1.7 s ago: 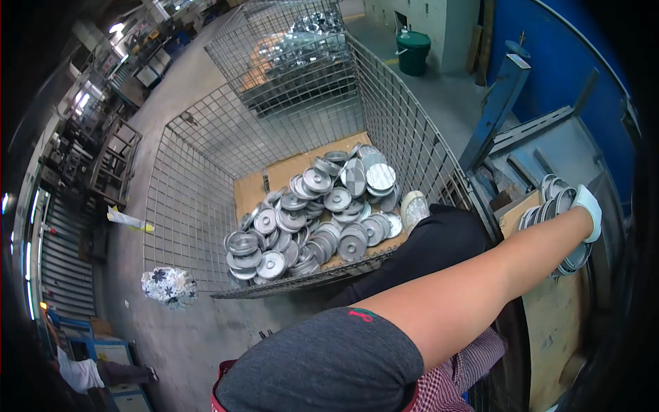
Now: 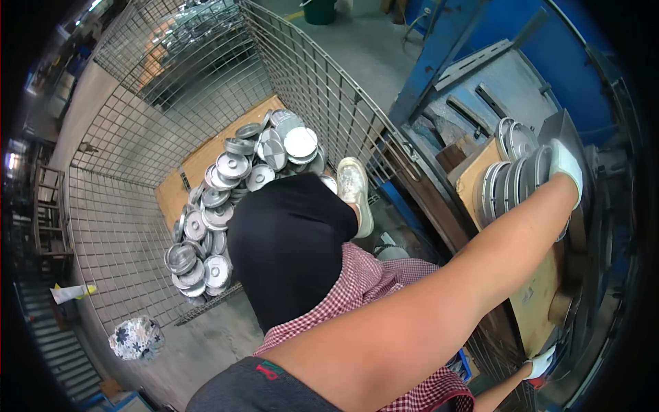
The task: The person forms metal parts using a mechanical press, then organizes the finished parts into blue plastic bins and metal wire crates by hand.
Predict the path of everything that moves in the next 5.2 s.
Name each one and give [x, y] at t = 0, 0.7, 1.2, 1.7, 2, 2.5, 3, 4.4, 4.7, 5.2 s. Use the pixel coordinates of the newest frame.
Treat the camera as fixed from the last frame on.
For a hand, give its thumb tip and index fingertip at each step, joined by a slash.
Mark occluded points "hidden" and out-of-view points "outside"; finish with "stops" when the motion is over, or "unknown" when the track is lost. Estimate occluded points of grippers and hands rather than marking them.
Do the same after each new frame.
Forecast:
dark-handled oil brush: hidden hidden hidden [566, 314] [565, 318] [606, 319] [611, 226] [597, 256] [567, 315] hidden
left hand: [571, 193]/[571, 175] [570, 193]/[569, 171] [560, 184]/[558, 175] [565, 174]/[542, 159] [568, 176]/[544, 160] [565, 175]/[544, 159] [565, 177]/[541, 171] [565, 176]/[542, 168] [567, 178]/[543, 168] [568, 191]/[562, 179]
right hand: [549, 353]/[554, 349] [551, 355]/[555, 353] [553, 343]/[549, 350] [552, 338]/[562, 345] [561, 327]/[570, 335] [601, 328]/[598, 330] [612, 243]/[610, 245] [591, 288]/[595, 284] [572, 323]/[571, 323] [562, 341]/[569, 340]

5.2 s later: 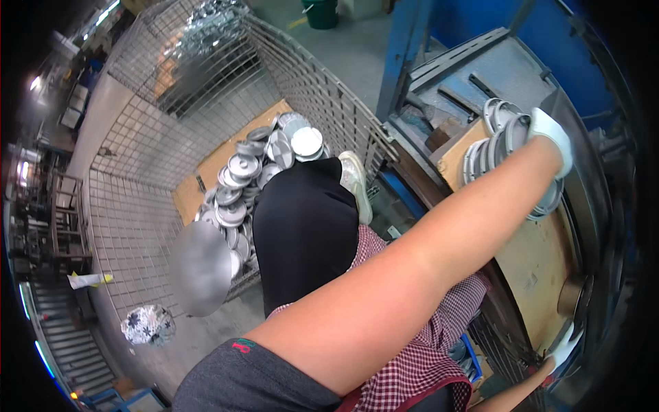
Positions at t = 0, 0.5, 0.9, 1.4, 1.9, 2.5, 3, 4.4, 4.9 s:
left hand: [560, 162]/[554, 151] [569, 168]/[569, 145] [570, 169]/[570, 145] unknown
right hand: [575, 331]/[583, 329] [571, 340]/[567, 346] [570, 339]/[567, 347] [567, 347]/[575, 343] [571, 342]/[562, 350] [575, 337]/[568, 347] [575, 338]/[567, 347] [571, 345]/[568, 350] [569, 348]/[570, 349]

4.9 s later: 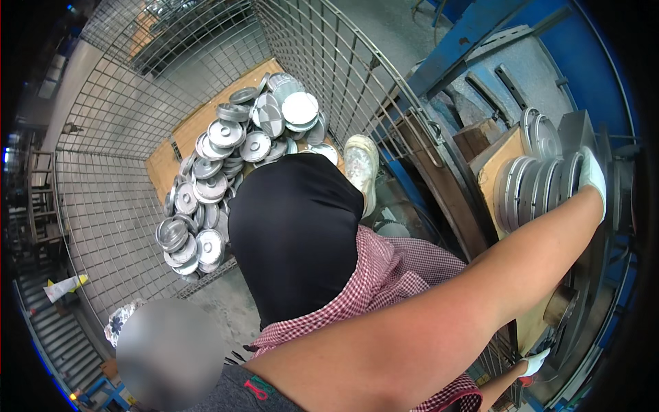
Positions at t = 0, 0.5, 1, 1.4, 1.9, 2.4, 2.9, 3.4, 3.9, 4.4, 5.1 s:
red air blow gun: [526, 380] [526, 380] [528, 377] [530, 374] [618, 252] [590, 322] [530, 380] [530, 380] [530, 380] [525, 379] [575, 330]
round aluminum cover: hidden hidden hidden [620, 198] [620, 198] [620, 198] [620, 198] [616, 192] [536, 272] stops
round aluminum cover: [580, 180] [580, 180] [580, 180] [580, 180] [580, 180] [580, 180] [580, 180] [580, 180] [573, 204] [572, 194] [570, 191]
right hand: [545, 352]/[546, 353] [548, 347]/[539, 353] [536, 353]/[538, 368] [532, 361]/[529, 367] [603, 245]/[602, 252] [581, 312]/[581, 316] [553, 345]/[556, 354] [613, 205]/[612, 207] [516, 289]/[520, 287] [528, 365]/[523, 378] [568, 314]/[572, 314]

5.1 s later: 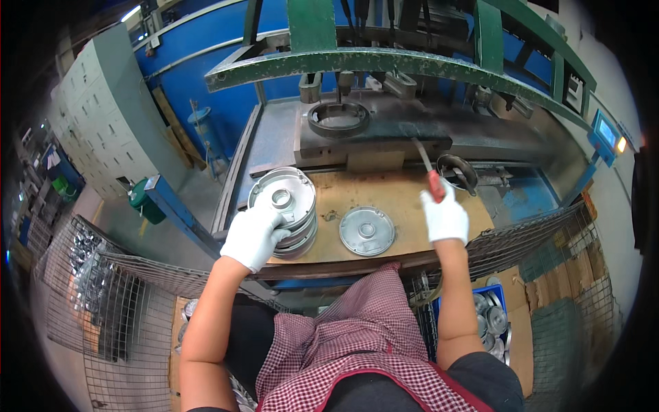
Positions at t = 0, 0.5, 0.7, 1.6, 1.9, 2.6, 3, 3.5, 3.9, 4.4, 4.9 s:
red air blow gun: [436, 185] [494, 197] [528, 213] [514, 225] [514, 225] [514, 225] [526, 219] [419, 229] [380, 234] [453, 228] [413, 250]
round aluminum cover: [282, 198] [279, 197] [298, 172] [337, 116] stops
left hand: [283, 235]/[279, 227] [282, 229]/[279, 220] [299, 206]/[296, 197] [333, 128]/[331, 122] [335, 128]/[333, 123] [348, 142]/[347, 134] [354, 254]/[343, 228] [358, 257]/[343, 239] stops
right hand: [416, 196]/[431, 183] [483, 200]/[495, 200] [514, 210]/[525, 213] [478, 210]/[480, 208] [478, 210]/[481, 208] [485, 210]/[498, 204] [514, 215]/[520, 225] [418, 240]/[431, 233] [383, 245]/[395, 235] [445, 244]/[459, 232] [415, 261]/[429, 250]

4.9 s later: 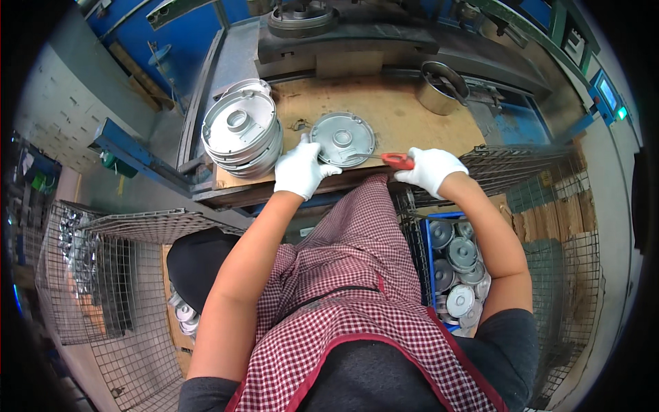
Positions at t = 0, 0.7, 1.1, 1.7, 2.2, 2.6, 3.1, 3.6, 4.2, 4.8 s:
red air blow gun: [397, 161] [508, 146] [511, 148] [511, 152] [413, 134] [469, 118] [506, 150] stops
round aluminum cover: [342, 139] [382, 180] [382, 192] [350, 142] [345, 141] [346, 146] [378, 178] [435, 231] hidden hidden
left hand: [337, 172]/[317, 155] [355, 229]/[347, 182] [352, 234]/[346, 193] [339, 179]/[327, 155] [337, 172]/[322, 153] [337, 179]/[325, 156] [351, 222]/[344, 184] [353, 206]/[360, 165] [265, 107]/[260, 92] [257, 90]/[244, 98]
right hand: [401, 175]/[416, 163] [500, 150]/[517, 155] [457, 176]/[452, 161] [495, 149]/[503, 151] [407, 155]/[423, 143] [452, 124]/[463, 125] [479, 161]/[486, 175] [449, 233]/[443, 233] [467, 177]/[466, 178] [462, 92]/[467, 90]

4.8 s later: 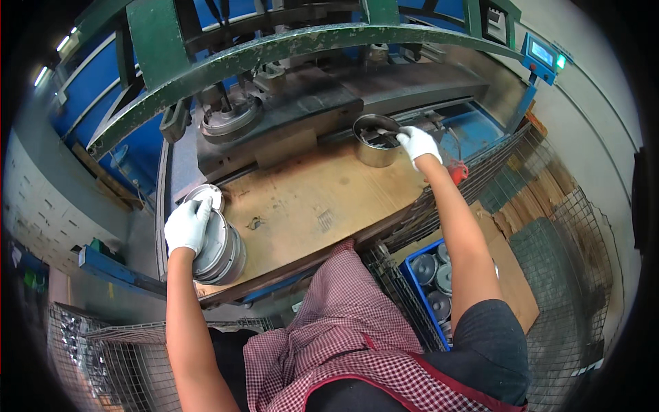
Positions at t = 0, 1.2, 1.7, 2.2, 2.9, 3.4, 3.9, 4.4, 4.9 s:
dark-handled oil brush: [389, 132] [322, 63] [382, 126] [389, 142] stops
left hand: [208, 201]/[200, 208] [208, 205]/[200, 210] [206, 203]/[199, 212] [200, 200]/[194, 201] [174, 202]/[172, 200] [174, 199]/[171, 199] [174, 199]/[171, 198] [183, 196]/[180, 196] [208, 205]/[200, 212]
right hand: [398, 136]/[403, 130] [327, 60]/[334, 57] [390, 113]/[399, 114] [404, 157]/[422, 141] [413, 162]/[415, 174] [414, 162]/[415, 174] [413, 165]/[415, 171] [410, 164]/[412, 163] [417, 166]/[422, 180]

